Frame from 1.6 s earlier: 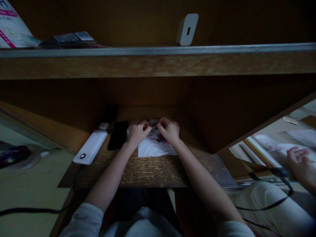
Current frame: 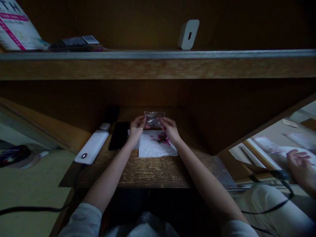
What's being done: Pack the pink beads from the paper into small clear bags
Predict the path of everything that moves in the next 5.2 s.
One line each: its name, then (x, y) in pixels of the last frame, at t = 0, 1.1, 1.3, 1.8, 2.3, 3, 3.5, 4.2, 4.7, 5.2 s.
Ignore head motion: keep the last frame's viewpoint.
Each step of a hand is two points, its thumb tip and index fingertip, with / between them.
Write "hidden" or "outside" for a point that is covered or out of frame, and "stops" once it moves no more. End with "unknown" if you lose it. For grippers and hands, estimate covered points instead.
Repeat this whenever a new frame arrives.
small clear zip bag: (154, 120) (161, 124) (161, 124) (159, 125) (151, 130) (144, 133) (135, 138) (134, 140) (136, 141) (134, 138)
left hand: (146, 118)/(147, 117) (154, 128)/(156, 123) (155, 128)/(156, 122) (149, 124)/(151, 123) (136, 114)/(140, 115) (141, 122)/(141, 121) (134, 124)/(135, 124) (137, 127)/(133, 128) (139, 124)/(140, 122) (143, 130)/(147, 126)
right hand: (160, 118)/(158, 122) (164, 119)/(162, 120) (164, 119)/(162, 121) (162, 118)/(162, 123) (158, 123)/(162, 125) (157, 120)/(157, 129) unknown

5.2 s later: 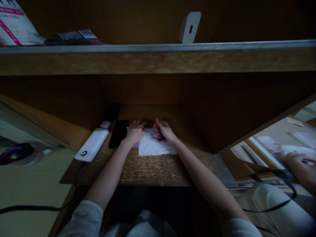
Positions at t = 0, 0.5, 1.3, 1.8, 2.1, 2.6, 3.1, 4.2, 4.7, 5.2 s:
small clear zip bag: (163, 119) (163, 119) (163, 119) (165, 122) (163, 119) (158, 112) (155, 118) (150, 126) (153, 129) (150, 123)
left hand: (143, 129)/(147, 125) (148, 125)/(150, 124) (156, 119)/(160, 118) (168, 122)/(168, 119) unknown
right hand: (156, 119)/(154, 128) (155, 123)/(157, 126) (155, 130)/(155, 130) (151, 138)/(149, 138) (152, 130)/(152, 132) (169, 114)/(166, 112) (162, 119)/(162, 122) (153, 128)/(155, 130) (159, 124)/(159, 126) (159, 123)/(155, 122)

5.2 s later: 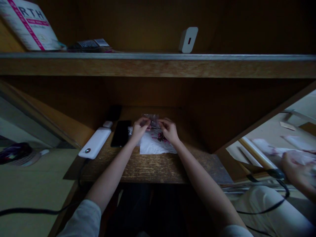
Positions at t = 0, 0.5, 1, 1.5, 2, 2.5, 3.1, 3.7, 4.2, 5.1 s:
small clear zip bag: (152, 122) (150, 118) (156, 118) (157, 120) (156, 122) (156, 123) (154, 123) (151, 134) (145, 129) (137, 137)
left hand: (151, 122)/(150, 121) (147, 118)/(142, 114) (149, 120)/(147, 115) (150, 124)/(150, 120) (152, 124)/(153, 124) (156, 128)/(154, 122) (141, 116)/(143, 115) (154, 127)/(154, 123) (143, 122)/(143, 119) (138, 124)/(137, 125)
right hand: (159, 123)/(156, 122) (159, 122)/(155, 120) (163, 117)/(158, 120) (165, 119)/(161, 120) (165, 118)/(162, 122) (164, 118)/(163, 123) (163, 119)/(166, 124) (157, 127)/(160, 129) (172, 115)/(174, 124) (165, 118)/(167, 127)

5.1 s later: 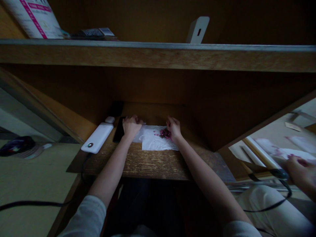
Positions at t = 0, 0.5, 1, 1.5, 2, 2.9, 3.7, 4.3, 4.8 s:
left hand: (141, 120)/(139, 122) (143, 121)/(142, 121) (154, 129)/(158, 130) (150, 130)/(158, 129) (150, 131)/(159, 131) (165, 178)/(166, 181) (151, 122)/(150, 124) (151, 127)/(153, 127) (151, 127)/(153, 127)
right hand: (168, 115)/(170, 124) (167, 116)/(168, 124) (167, 116)/(167, 124) (166, 116)/(166, 124) (166, 116)/(166, 123) (167, 116)/(166, 122) (168, 116)/(167, 122) (177, 113)/(176, 118) (181, 114)/(181, 118)

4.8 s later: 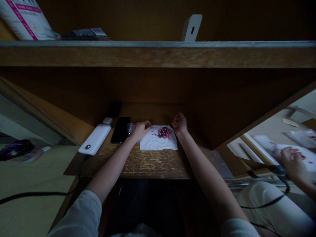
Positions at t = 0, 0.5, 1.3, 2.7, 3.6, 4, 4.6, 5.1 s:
right hand: (178, 113)/(178, 117) (178, 113)/(179, 117) (181, 109)/(181, 112) (188, 109)/(185, 115) (192, 110)/(188, 116) (189, 114)/(190, 112) (186, 111)/(186, 108) (172, 114)/(173, 114)

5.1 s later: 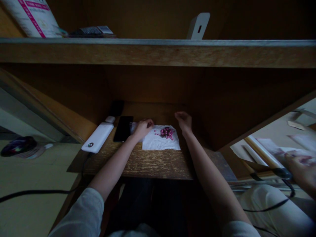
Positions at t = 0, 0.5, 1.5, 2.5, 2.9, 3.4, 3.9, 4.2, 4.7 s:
small clear zip bag: (134, 129) (134, 129) (148, 116) (158, 124) (156, 125) (156, 125) (155, 124) (155, 124) (150, 121)
left hand: (152, 126)/(154, 126) (144, 117)/(143, 117) (146, 115)/(144, 116) (161, 130)/(159, 115) (164, 137)/(159, 121) (162, 135)/(159, 118) (161, 133)/(157, 118) (161, 132)/(156, 120) (155, 125)/(150, 117)
right hand: (175, 114)/(176, 114) (178, 111)/(178, 117) (174, 111)/(171, 119) (161, 121)/(163, 127) (157, 127)/(160, 131) (157, 124)/(159, 128) (157, 126)/(156, 128) (158, 124)/(157, 127) (157, 132)/(156, 131)

